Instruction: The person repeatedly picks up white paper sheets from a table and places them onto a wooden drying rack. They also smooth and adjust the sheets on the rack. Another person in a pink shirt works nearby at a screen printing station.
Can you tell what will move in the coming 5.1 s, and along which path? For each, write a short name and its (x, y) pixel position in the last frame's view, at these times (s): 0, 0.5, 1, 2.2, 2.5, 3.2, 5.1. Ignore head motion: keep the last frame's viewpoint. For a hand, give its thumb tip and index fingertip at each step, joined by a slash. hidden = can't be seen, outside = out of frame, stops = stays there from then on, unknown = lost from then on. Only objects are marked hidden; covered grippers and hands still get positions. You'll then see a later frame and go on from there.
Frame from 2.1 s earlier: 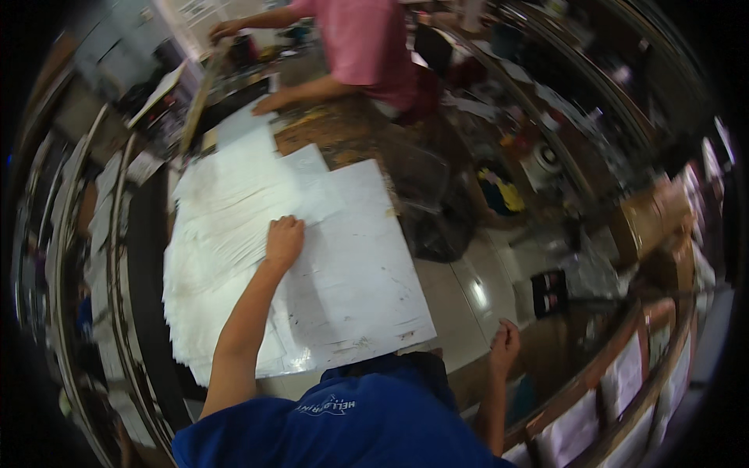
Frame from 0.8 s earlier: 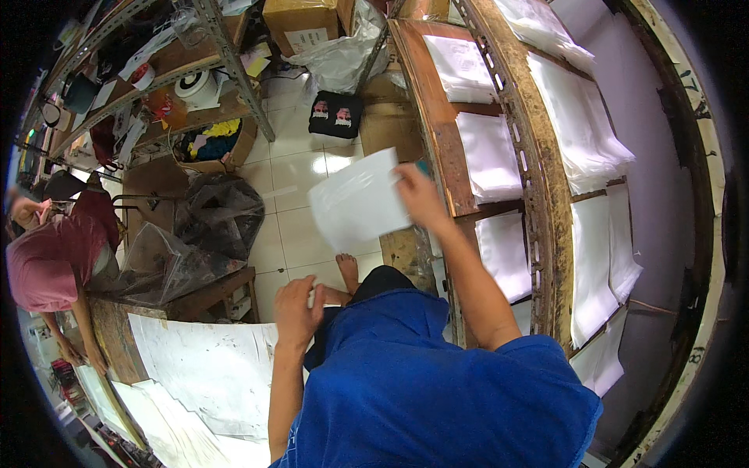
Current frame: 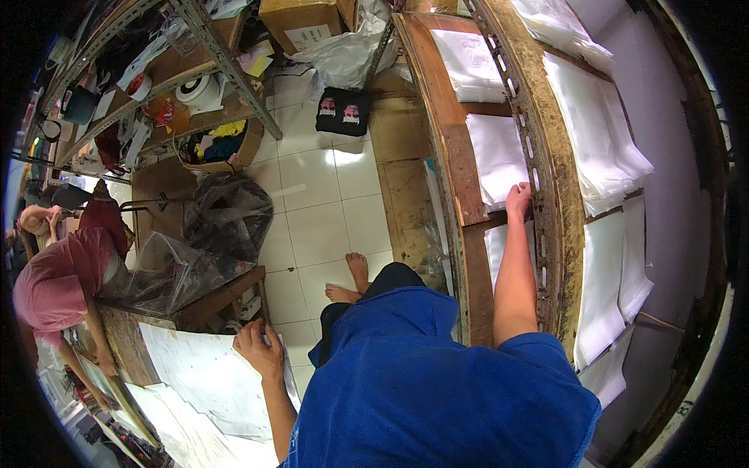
white printed sheet: hidden hidden hidden (194, 386) (274, 350) (531, 249) hidden
left hand: (266, 328)/(259, 321) (267, 328)/(261, 322) (269, 350)/(261, 346) (228, 394)/(227, 394) (321, 379)/(318, 377) (282, 388)/(271, 377) (272, 408)/(260, 403)
right hand: (516, 184)/(520, 182) (517, 182)/(522, 179) (385, 228)/(389, 226) (328, 350)/(325, 341) (317, 363)/(317, 354) (566, 271)/(567, 272) (351, 337)/(349, 330)

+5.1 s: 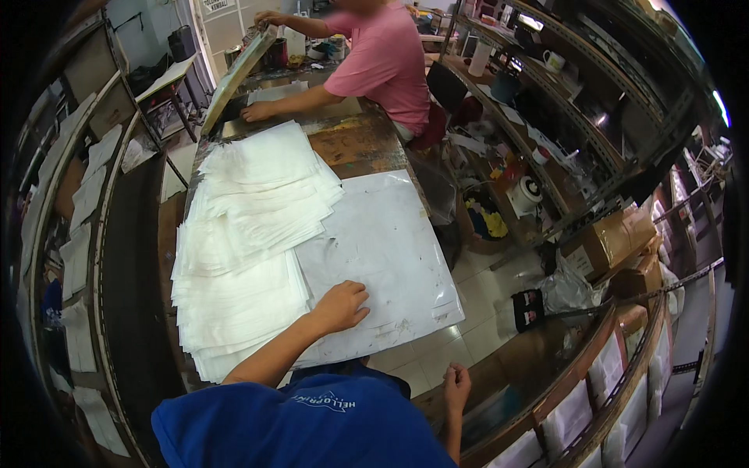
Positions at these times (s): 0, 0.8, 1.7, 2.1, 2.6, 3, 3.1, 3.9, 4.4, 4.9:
white printed sheet: (277, 94) (277, 94) (439, 276) (537, 355) (534, 447) (524, 453) (521, 454) (537, 439) stops
left hand: (367, 311)/(366, 297) (344, 227)/(343, 209) (411, 313)/(418, 308) (444, 375)/(448, 369) (417, 312)/(420, 309) (416, 312)/(419, 309) (416, 312)/(419, 310) (387, 339)/(390, 328) (333, 330)/(332, 308) (325, 343)/(324, 322)
right hand: (450, 369)/(450, 366) (447, 360)/(446, 357) (446, 345)/(443, 343) (490, 408)/(493, 408) outside outside outside (421, 390)/(421, 389) (424, 414)/(428, 414) (378, 396)/(381, 395)

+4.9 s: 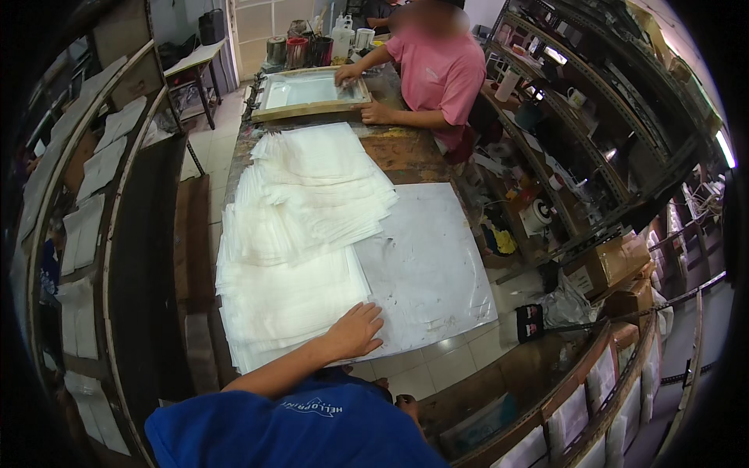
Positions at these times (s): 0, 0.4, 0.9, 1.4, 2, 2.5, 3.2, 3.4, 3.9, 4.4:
white printed sheet: hidden (324, 92) (324, 92) (324, 92) (324, 92) (383, 191) (444, 318) (447, 354) (465, 394) (465, 412)
left hand: (379, 341)/(379, 320) (373, 348)/(372, 328) (373, 346)/(370, 327) (387, 292)/(382, 277) (393, 250)/(391, 235) (384, 223)/(384, 220) (408, 392)/(412, 389) (419, 350)/(432, 359) (433, 342)/(448, 355) (437, 340)/(450, 358)
right hand: (400, 398)/(402, 397) (402, 406)/(402, 407) (396, 403)/(398, 404) (404, 407)/(401, 410) (403, 415)/(404, 417) (413, 407)/(412, 407) (443, 361)/(442, 356) (449, 394)/(450, 392) (436, 442)/(436, 439) (438, 445)/(438, 441)

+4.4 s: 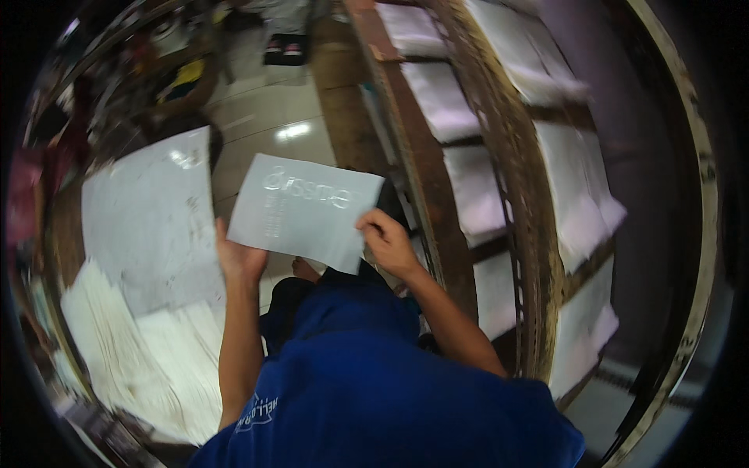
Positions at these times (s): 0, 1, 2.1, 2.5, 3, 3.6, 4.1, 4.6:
white printed sheet: (304, 211) (305, 212) (324, 195) (460, 162) (509, 187) (497, 170) stops
white printed sheet: hidden hidden (130, 252) (147, 195) (277, 212) (325, 194) (367, 171) (469, 183)
left hand: (220, 218)/(247, 198) (196, 282)/(199, 271) (106, 282)/(103, 283) (159, 233)/(155, 224) (259, 235)/(263, 226) (307, 240)/(311, 221) (342, 239)/(371, 242) (330, 289)/(432, 290)
right hand: (367, 228)/(361, 228) (339, 196)/(340, 186) (357, 200)/(355, 189) (512, 192)/(516, 190) (542, 213)/(540, 217) (452, 205)/(459, 190) (421, 203)/(424, 189) (495, 222)/(505, 222)

